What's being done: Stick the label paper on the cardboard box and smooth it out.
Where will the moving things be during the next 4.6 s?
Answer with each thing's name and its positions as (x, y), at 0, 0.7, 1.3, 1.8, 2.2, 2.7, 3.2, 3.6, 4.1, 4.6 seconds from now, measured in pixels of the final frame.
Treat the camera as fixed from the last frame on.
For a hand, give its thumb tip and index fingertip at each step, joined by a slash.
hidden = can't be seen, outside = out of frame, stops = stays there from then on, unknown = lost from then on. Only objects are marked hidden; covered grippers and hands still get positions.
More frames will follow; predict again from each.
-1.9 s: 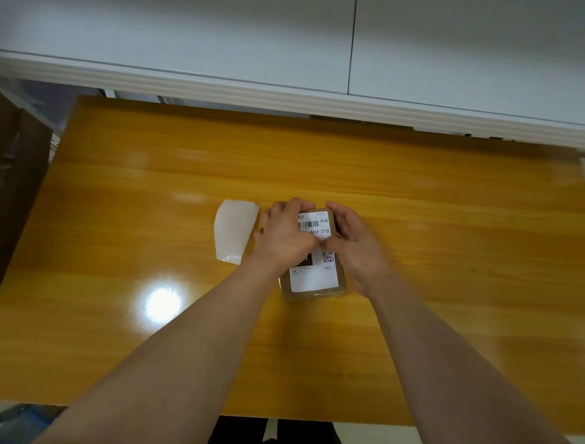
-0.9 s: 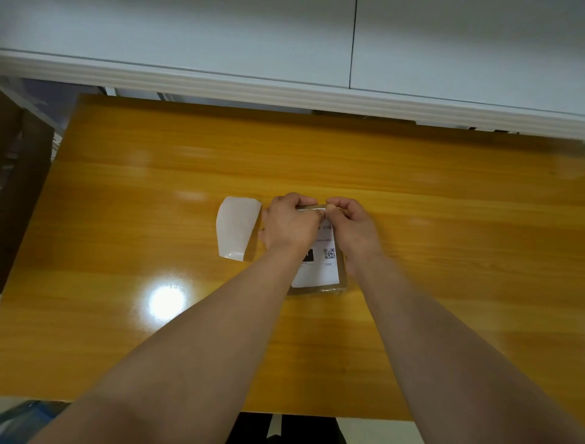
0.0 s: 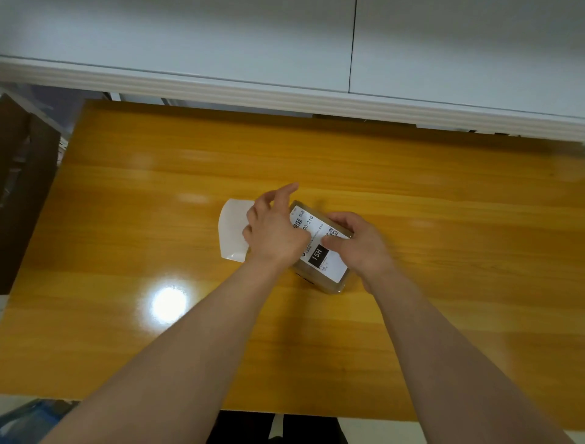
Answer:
left hand: (302, 232)/(293, 182) (313, 223)/(319, 207) (306, 218)/(310, 202) (327, 241)/(312, 203) (328, 235)/(317, 211) (328, 225)/(316, 210) (328, 236)/(319, 197) (328, 233)/(325, 209) (332, 217)/(325, 211) (331, 217)/(322, 211)
right hand: (323, 238)/(325, 216) (317, 230)/(323, 221) (322, 214)/(321, 217) (327, 247)/(331, 214) (332, 239)/(334, 218) (339, 225)/(334, 218) (339, 238)/(346, 207) (336, 236)/(340, 208) (338, 221)/(339, 209) (342, 213)/(340, 207)

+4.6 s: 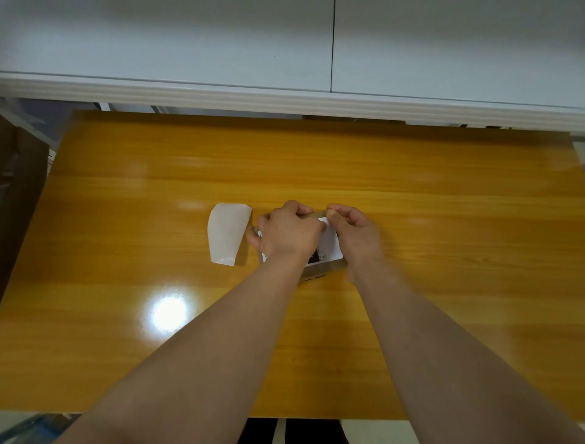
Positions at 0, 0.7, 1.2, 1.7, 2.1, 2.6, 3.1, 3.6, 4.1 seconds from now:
small cardboard box with shipping label: (309, 248) (315, 257) (313, 256) (314, 255) (314, 255) (324, 253) (321, 255) stops
left hand: (318, 216)/(310, 210) (310, 231)/(289, 196) (317, 242)/(312, 202) (318, 227)/(308, 208) (309, 216)/(307, 210) (309, 222)/(299, 207) (320, 245)/(323, 205) (325, 222)/(317, 198) (315, 215)/(316, 199)
right hand: (329, 212)/(328, 206) (323, 241)/(332, 207) (317, 237)/(326, 212) (318, 221)/(325, 213) (317, 218)/(324, 214) (325, 229)/(338, 203) (320, 240)/(328, 206) (322, 215)/(327, 207) (322, 212)/(326, 209)

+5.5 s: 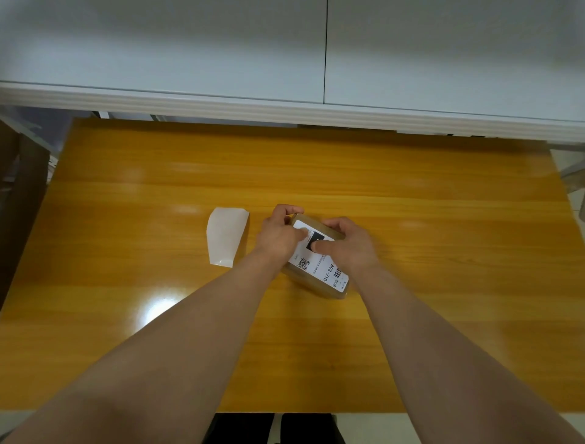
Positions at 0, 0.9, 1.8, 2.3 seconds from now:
left hand: (309, 230)/(306, 208) (292, 218)/(291, 215) (325, 234)/(310, 219) (307, 220)/(292, 229)
right hand: (312, 248)/(321, 226) (341, 208)/(345, 208) (341, 228)/(341, 226) (342, 205)/(332, 216)

